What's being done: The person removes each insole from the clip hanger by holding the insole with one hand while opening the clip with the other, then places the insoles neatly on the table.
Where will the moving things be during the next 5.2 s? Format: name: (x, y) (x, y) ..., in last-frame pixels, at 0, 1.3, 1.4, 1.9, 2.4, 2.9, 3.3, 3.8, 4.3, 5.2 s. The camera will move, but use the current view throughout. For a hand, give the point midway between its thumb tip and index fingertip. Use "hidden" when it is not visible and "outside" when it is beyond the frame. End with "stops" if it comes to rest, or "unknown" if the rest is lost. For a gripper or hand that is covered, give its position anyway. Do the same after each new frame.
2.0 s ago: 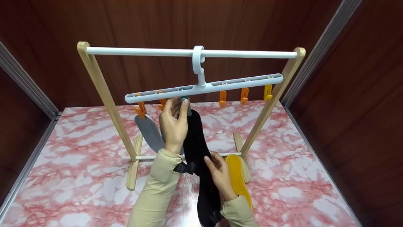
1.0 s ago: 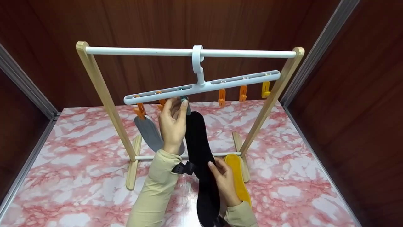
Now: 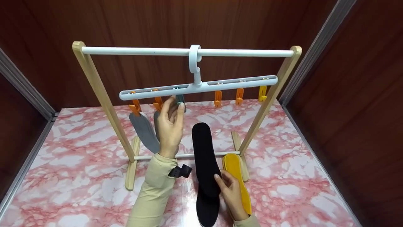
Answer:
black insole: (205, 160) (207, 185) (206, 185) (206, 188) (207, 190) (207, 189) (206, 189) (203, 190) stops
left hand: (183, 99) (183, 101) (184, 101) (184, 101) (183, 102) (180, 103) (173, 110) (164, 113) (159, 114) (159, 108)
right hand: (217, 171) (216, 192) (216, 192) (214, 197) (216, 198) (217, 195) (215, 194) (207, 175) (187, 149) (180, 141)

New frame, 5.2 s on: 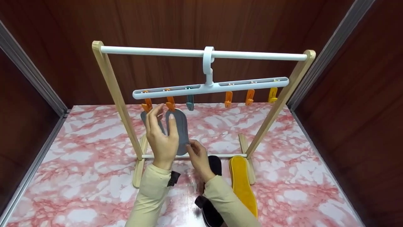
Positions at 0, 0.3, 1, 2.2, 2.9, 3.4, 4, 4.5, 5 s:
gray insole: (180, 132) (183, 133) (186, 139) (188, 143) (190, 148) (190, 152) (188, 163) (187, 171) (186, 178)
left hand: (171, 109) (171, 104) (176, 103) (177, 102) (177, 103) (174, 103) stops
right hand: (188, 142) (195, 142) (196, 149) (198, 153) (200, 158) (200, 163) (198, 173) (196, 180) (196, 184)

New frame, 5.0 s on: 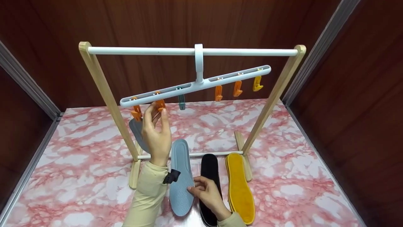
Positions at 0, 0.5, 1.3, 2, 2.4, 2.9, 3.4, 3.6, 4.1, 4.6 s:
gray insole: (181, 178) (181, 184) (179, 190) (176, 193) (176, 194) (171, 194) (169, 199) stops
left hand: (165, 105) (165, 105) (161, 109) (152, 117) (140, 122) (132, 123) (133, 119) (133, 118) (135, 118) (137, 117)
right hand: (193, 183) (192, 184) (191, 189) (192, 193) (191, 194) (188, 192) (185, 181) (182, 173) (173, 159) (162, 151)

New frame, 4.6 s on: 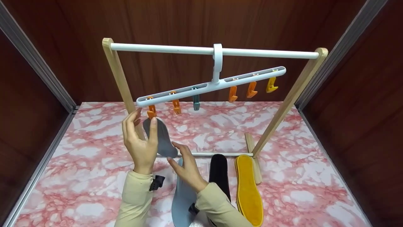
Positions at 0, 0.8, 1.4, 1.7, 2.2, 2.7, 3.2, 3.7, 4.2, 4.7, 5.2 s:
gray insole: (162, 138) (164, 139) (165, 144) (166, 145) (167, 148) (168, 152) (173, 157) (181, 170) (183, 181) (184, 188) (184, 191)
left hand: (152, 113) (156, 109) (157, 108) (157, 107) (157, 106) (155, 106) (154, 106) (152, 106) (148, 106) (149, 107) (151, 108)
right hand: (173, 148) (180, 147) (179, 151) (179, 152) (179, 155) (182, 160) (186, 167) (192, 177) (193, 187) (193, 191) (193, 193)

